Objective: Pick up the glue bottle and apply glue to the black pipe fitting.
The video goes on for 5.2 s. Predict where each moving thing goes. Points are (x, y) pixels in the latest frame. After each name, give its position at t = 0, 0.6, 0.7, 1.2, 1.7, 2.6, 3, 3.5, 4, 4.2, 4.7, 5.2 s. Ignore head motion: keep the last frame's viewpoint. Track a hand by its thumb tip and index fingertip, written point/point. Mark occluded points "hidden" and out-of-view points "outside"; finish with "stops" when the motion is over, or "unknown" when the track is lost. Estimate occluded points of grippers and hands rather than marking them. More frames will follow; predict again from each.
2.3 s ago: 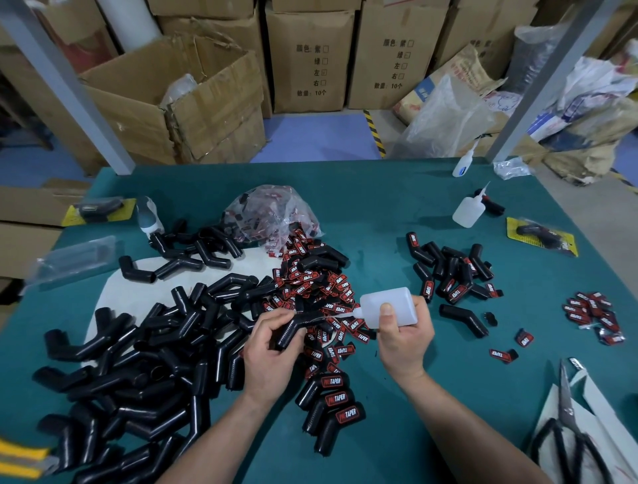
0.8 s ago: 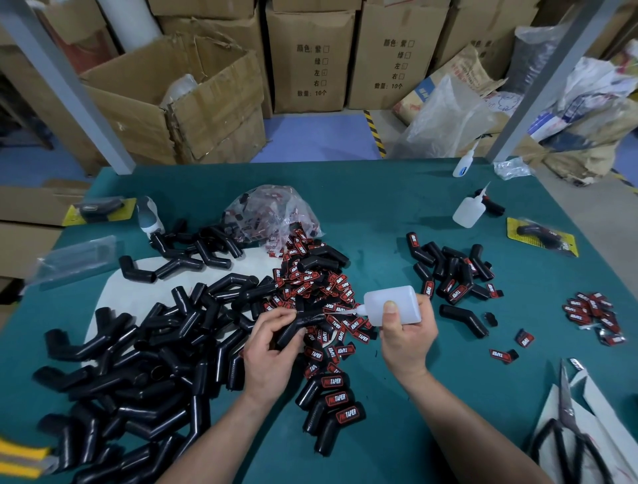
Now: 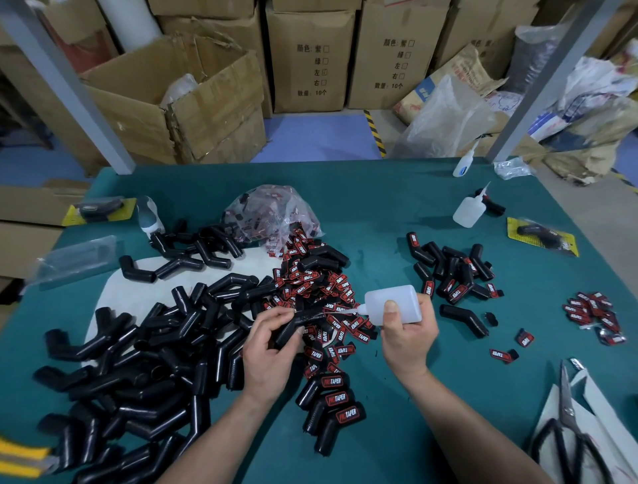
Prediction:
right hand: (390, 300)/(399, 303) (392, 299)/(401, 303) (391, 299)/(400, 302) (387, 302)/(399, 304) (384, 305)/(393, 307) (391, 301)/(397, 303) (383, 306)/(396, 306) (377, 310)/(387, 311) (379, 309)/(389, 309) (381, 307)/(390, 307) (382, 307)/(392, 307) (385, 301)/(395, 305)

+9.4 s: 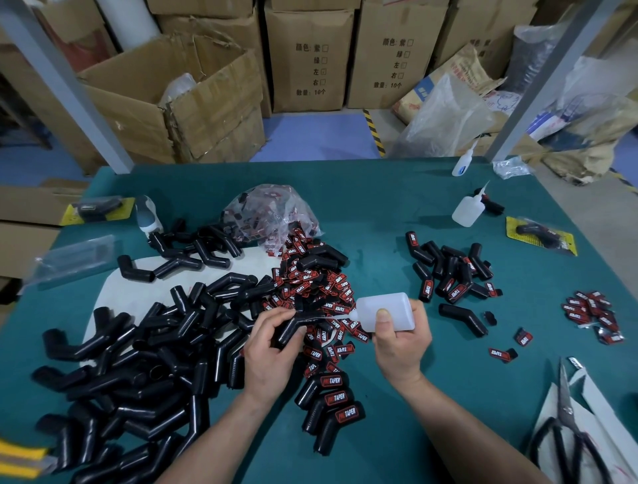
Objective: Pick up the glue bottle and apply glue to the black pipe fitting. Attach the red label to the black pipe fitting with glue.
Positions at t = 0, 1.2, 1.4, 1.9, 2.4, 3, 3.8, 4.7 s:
translucent white glue bottle: (384, 312) (385, 310) (386, 309) (391, 298) (369, 284) stops
left hand: (302, 329)/(296, 311) (297, 330)/(289, 314) (296, 330)/(288, 314) (293, 322)/(287, 306) (297, 320)/(292, 303) (296, 320)/(288, 299) (296, 323)/(288, 302) (306, 328)/(298, 307)
right hand: (390, 304)/(394, 304) (390, 301)/(397, 304) (390, 302)/(394, 305) (391, 292)/(397, 293) (361, 295)/(369, 283) (340, 314)/(339, 309) (343, 314)/(335, 304) (345, 308)/(342, 300)

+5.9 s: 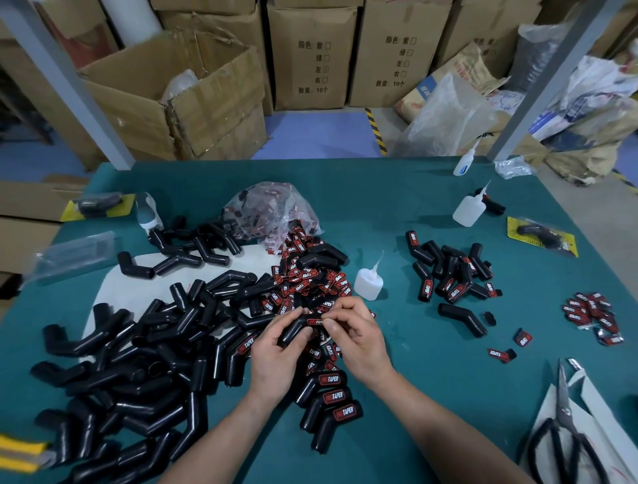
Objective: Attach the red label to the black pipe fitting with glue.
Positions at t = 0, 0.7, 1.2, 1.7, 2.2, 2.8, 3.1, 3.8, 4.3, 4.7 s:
left hand: (309, 329)/(302, 304) (309, 330)/(303, 309) (308, 330)/(302, 310) (308, 330)/(304, 310) (300, 323)/(296, 306) (308, 326)/(302, 309) (308, 328)/(304, 309) (303, 328)/(299, 311) (308, 334)/(303, 317) (306, 336)/(305, 317)
right hand: (328, 315)/(323, 312) (326, 319)/(321, 316) (325, 319)/(322, 316) (326, 321)/(322, 316) (329, 316)/(325, 317) (314, 323)/(319, 339) (315, 324)/(319, 337) (319, 324)/(320, 337) (315, 328)/(321, 343) (315, 330)/(318, 342)

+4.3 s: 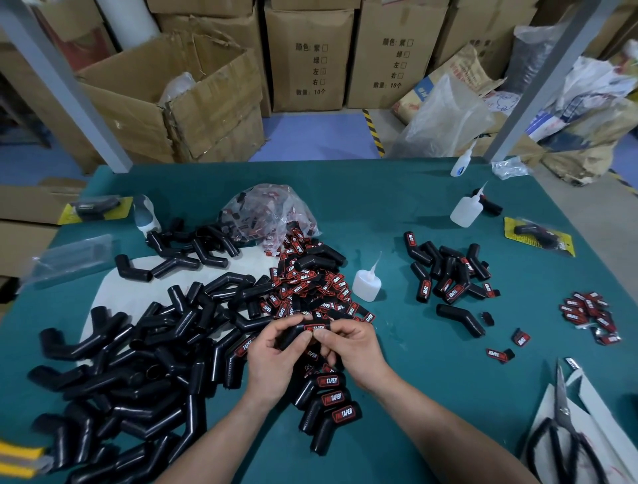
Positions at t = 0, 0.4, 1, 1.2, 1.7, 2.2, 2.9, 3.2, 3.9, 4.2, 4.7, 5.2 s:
right hand: (314, 329)/(320, 344) (314, 332)/(317, 343) (318, 326)/(316, 337) (320, 325)/(317, 338) (315, 330)/(318, 345) (320, 325)/(318, 335) (316, 332)/(318, 349) (316, 332)/(319, 348) (313, 334)/(314, 345) (313, 334)/(315, 348) (314, 332)/(321, 354) (317, 328)/(329, 356)

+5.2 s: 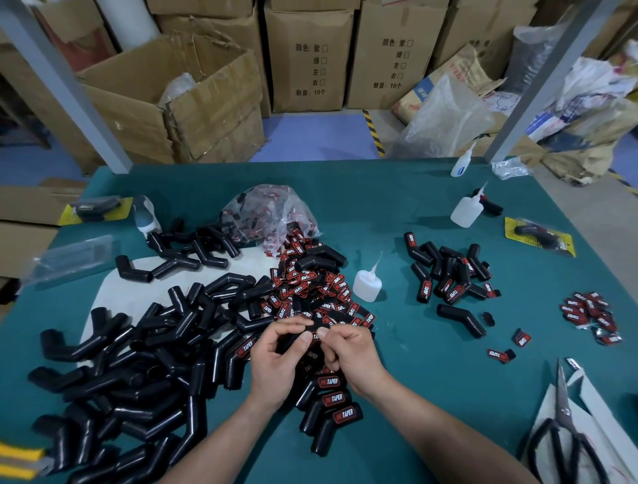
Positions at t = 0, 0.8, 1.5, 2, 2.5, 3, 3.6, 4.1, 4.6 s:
small red label: hidden (315, 337) (320, 334) (319, 329) (316, 327) (317, 336) (329, 338) (329, 339) hidden
left hand: (307, 333)/(303, 328) (306, 338)/(301, 337) (313, 338)/(315, 328) (310, 335)/(310, 328) (303, 334)/(305, 328) (311, 340)/(311, 324) (317, 347)/(321, 322) (317, 345)/(321, 319) (310, 338)/(310, 319)
right hand: (318, 328)/(330, 357) (316, 331)/(330, 360) (321, 324)/(337, 349) (336, 315)/(324, 344) (318, 329)/(316, 338) (319, 330)/(329, 349) (316, 339)/(317, 348) (317, 340)/(318, 346) (315, 330)/(318, 343)

